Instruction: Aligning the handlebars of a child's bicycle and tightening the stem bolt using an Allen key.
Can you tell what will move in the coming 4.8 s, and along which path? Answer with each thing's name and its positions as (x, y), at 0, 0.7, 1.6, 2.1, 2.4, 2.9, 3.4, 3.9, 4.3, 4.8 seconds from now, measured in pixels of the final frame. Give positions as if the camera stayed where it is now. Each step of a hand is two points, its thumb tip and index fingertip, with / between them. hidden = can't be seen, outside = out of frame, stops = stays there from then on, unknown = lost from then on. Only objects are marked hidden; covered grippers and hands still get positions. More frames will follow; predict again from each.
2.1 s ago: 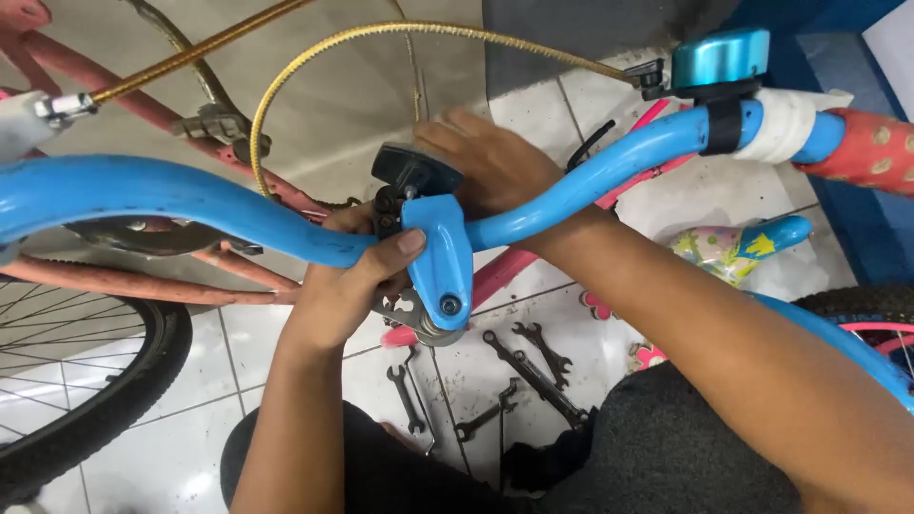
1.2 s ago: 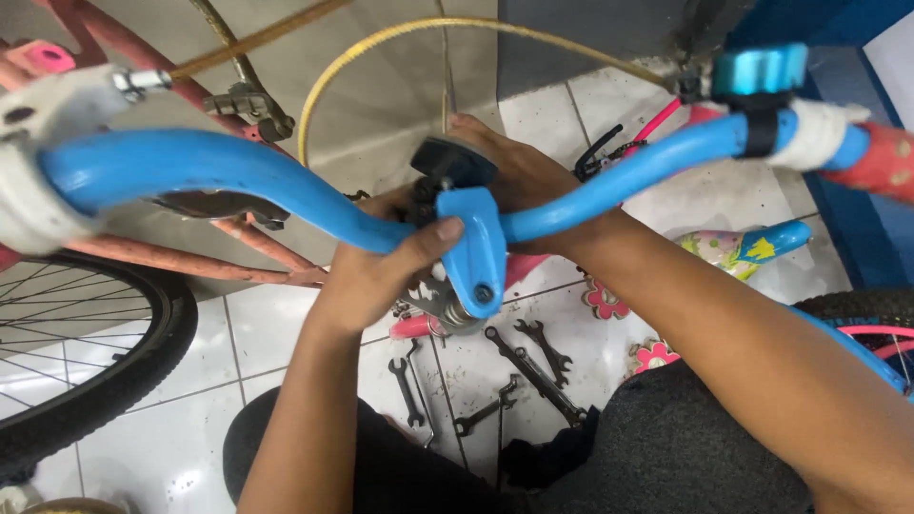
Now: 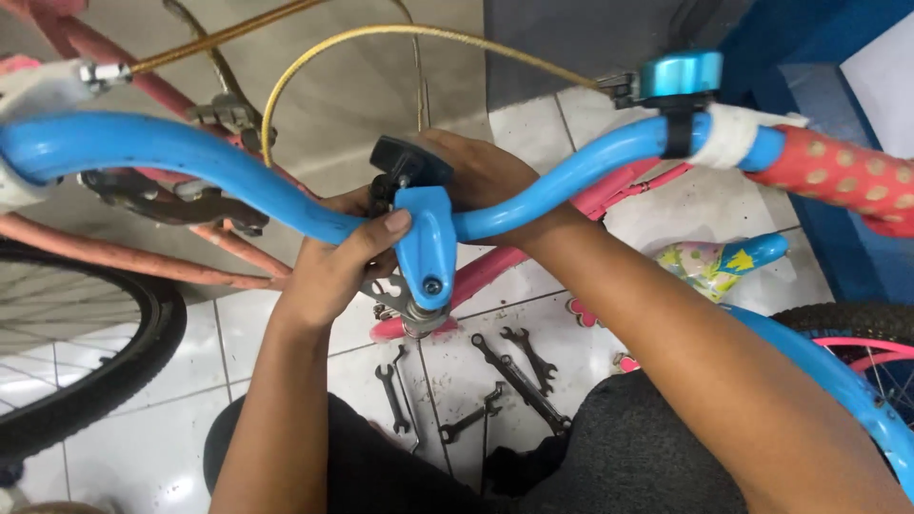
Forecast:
long silver Allen key: hidden hidden hidden (473, 136) (487, 159) (522, 295) (553, 324) (497, 180) (465, 96) (504, 125)
left hand: (402, 214)/(400, 240) (436, 253)/(432, 216) (431, 232)/(426, 189) (430, 231)/(423, 189) (395, 197)/(409, 188) (398, 194)/(403, 182) (404, 201)/(393, 230) (400, 191)/(396, 229) (401, 205)/(408, 224) (405, 203)/(408, 222)
right hand: (428, 190)/(410, 173) (419, 187)/(419, 141) (448, 208)/(441, 211) (462, 184)/(462, 228) (480, 191)/(463, 222) (487, 287)/(454, 295) (504, 263)/(452, 286) (469, 209)/(460, 234) (455, 167)/(440, 188) (450, 174)/(425, 187)

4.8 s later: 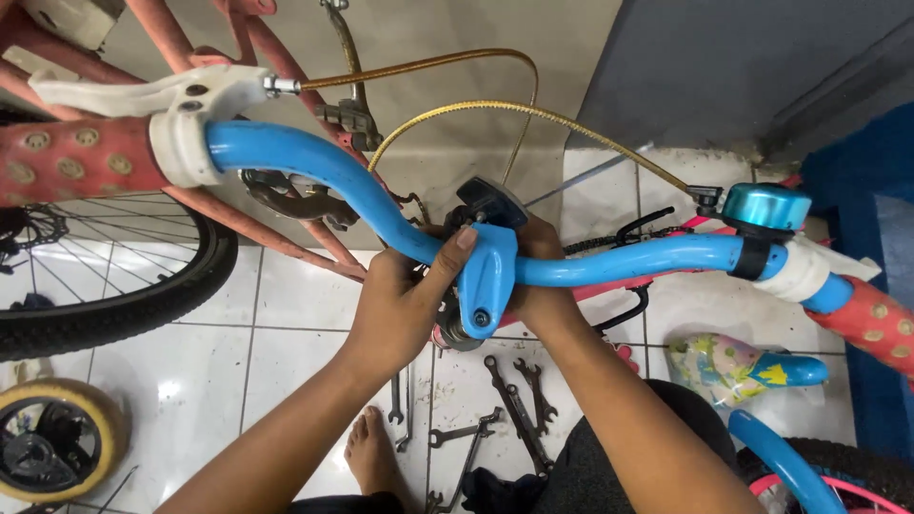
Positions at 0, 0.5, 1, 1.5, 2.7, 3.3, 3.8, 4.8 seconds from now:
long silver Allen key: (574, 180) (552, 158) (543, 161) (574, 181) (558, 164) (515, 158) (556, 207) (563, 209)
left hand: (467, 237)/(461, 248) (463, 241)/(465, 244) (465, 244)/(456, 238) (462, 242)/(457, 240) (465, 243)/(458, 243) (461, 241)/(457, 241) (458, 243)/(455, 240) (461, 249)/(443, 245)
right hand: (510, 209)/(483, 215) (508, 216)/(487, 220) (493, 229)/(469, 226) (496, 241)/(485, 220) (472, 262)/(468, 235) (487, 262)/(476, 257) (486, 274)/(482, 280) (478, 265)/(476, 272)

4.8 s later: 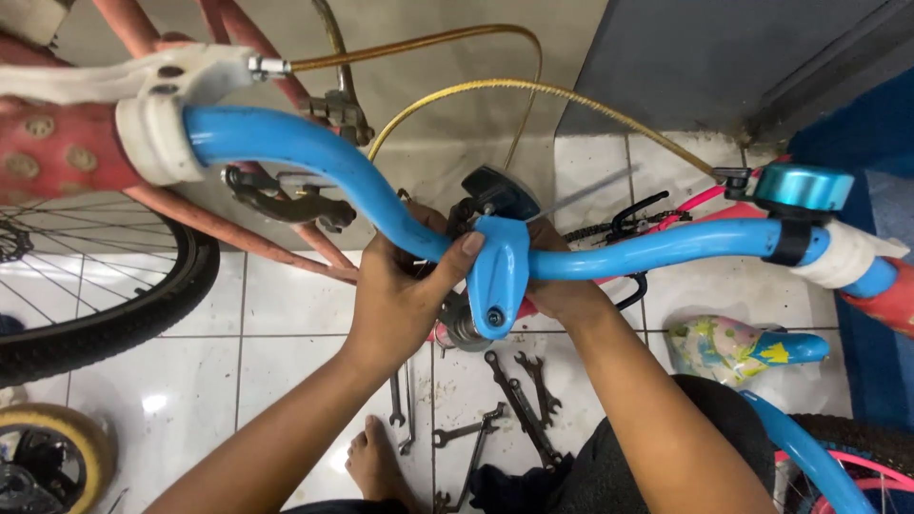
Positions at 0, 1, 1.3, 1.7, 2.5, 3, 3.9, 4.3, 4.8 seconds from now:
long silver Allen key: (571, 196) (583, 220) (628, 280) (615, 260) (621, 273) (568, 195) (592, 223) (596, 236) (552, 360)
left hand: (472, 239)/(451, 237) (464, 236)/(454, 220) (472, 237)/(461, 228) (471, 234)/(461, 231) (472, 224)/(472, 262) (471, 230)/(466, 235) (477, 237)/(465, 239) (478, 237)/(466, 247) (486, 231)/(465, 268)
right hand: (485, 257)/(483, 263) (521, 269)/(506, 254) (520, 270)/(508, 255) (521, 269)/(513, 254) (483, 257)/(486, 236) (500, 273)/(491, 246) (491, 265)/(480, 236) (502, 262)/(492, 225) (490, 303)/(492, 298)

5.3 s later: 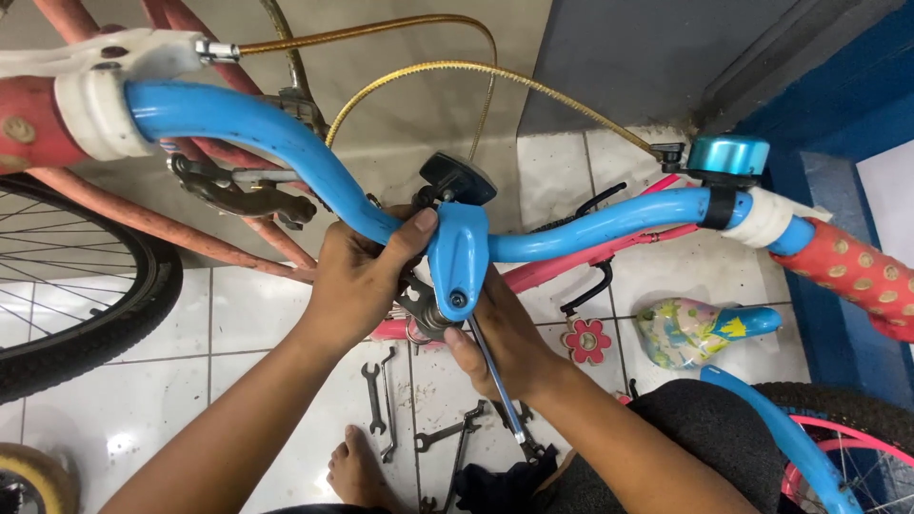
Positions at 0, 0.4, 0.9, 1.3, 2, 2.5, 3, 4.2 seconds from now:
long silver Allen key: (494, 374) (511, 361) (544, 223) (561, 202) (572, 206) (556, 207) (552, 208) (499, 142)
left hand: (432, 216)/(424, 265) (429, 207)/(421, 262) (433, 215)/(430, 263) (437, 225)/(440, 227) (428, 215)/(434, 210) (428, 211)/(432, 211) (429, 213)/(431, 209) (429, 216)/(420, 205)
right hand: (443, 335)/(427, 273) (462, 315)/(433, 285) (502, 208)/(490, 223) (474, 224)/(464, 238) (471, 250)/(457, 255) (448, 242)/(436, 250) (457, 250)/(446, 259) (463, 241)/(454, 228)

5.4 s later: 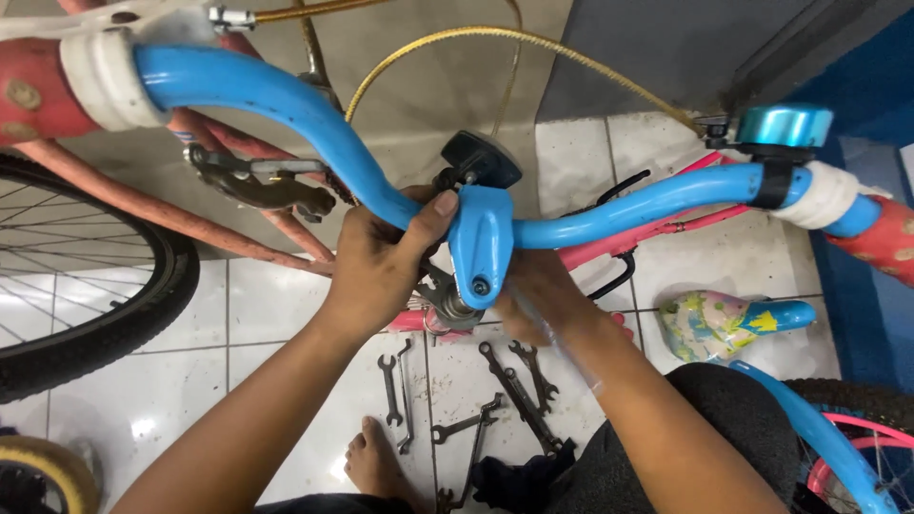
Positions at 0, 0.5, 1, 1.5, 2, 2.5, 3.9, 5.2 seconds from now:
long silver Allen key: (550, 331) (541, 337) (546, 342) (595, 282) (605, 241) (576, 186) (429, 408) (429, 348)
left hand: (450, 201)/(457, 220) (446, 196)/(452, 240) (463, 208)/(445, 247) (466, 198)/(451, 244) (460, 210)/(451, 249) (452, 219)/(445, 253) (453, 239)/(441, 238) (411, 383)/(436, 335)
right hand: (481, 266)/(466, 266) (477, 282)/(472, 277) (478, 281)/(480, 273) (493, 251)/(479, 253) (499, 263)/(492, 256) (519, 199)/(514, 187) (455, 303)/(462, 299) (445, 308)/(461, 321)

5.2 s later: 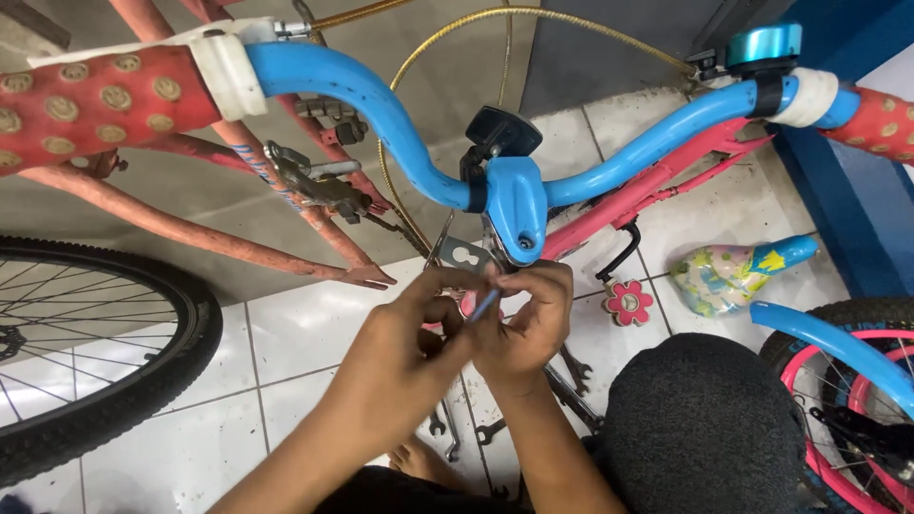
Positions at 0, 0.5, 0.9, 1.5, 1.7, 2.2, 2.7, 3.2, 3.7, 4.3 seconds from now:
long silver Allen key: (478, 310) (406, 299) (383, 310) (398, 320) (400, 317) (399, 322) (444, 299) (449, 308) (451, 320) (446, 325)
left hand: (471, 339)/(483, 295) (414, 316)/(436, 267) (417, 308)/(430, 251) (431, 317)/(433, 257) (430, 311)/(431, 259) (429, 313)/(427, 249) (428, 324)/(452, 283) (442, 323)/(459, 292) (452, 327)/(465, 298) (445, 323)/(458, 294)
right hand: (483, 276)/(502, 280) (497, 266)/(555, 219) (504, 283)/(563, 206) (503, 284)/(553, 208) (502, 284)/(546, 210) (497, 286)/(545, 212) (481, 273)/(548, 216) (483, 276)/(541, 215) (498, 289)/(543, 210) (499, 290)/(540, 212)

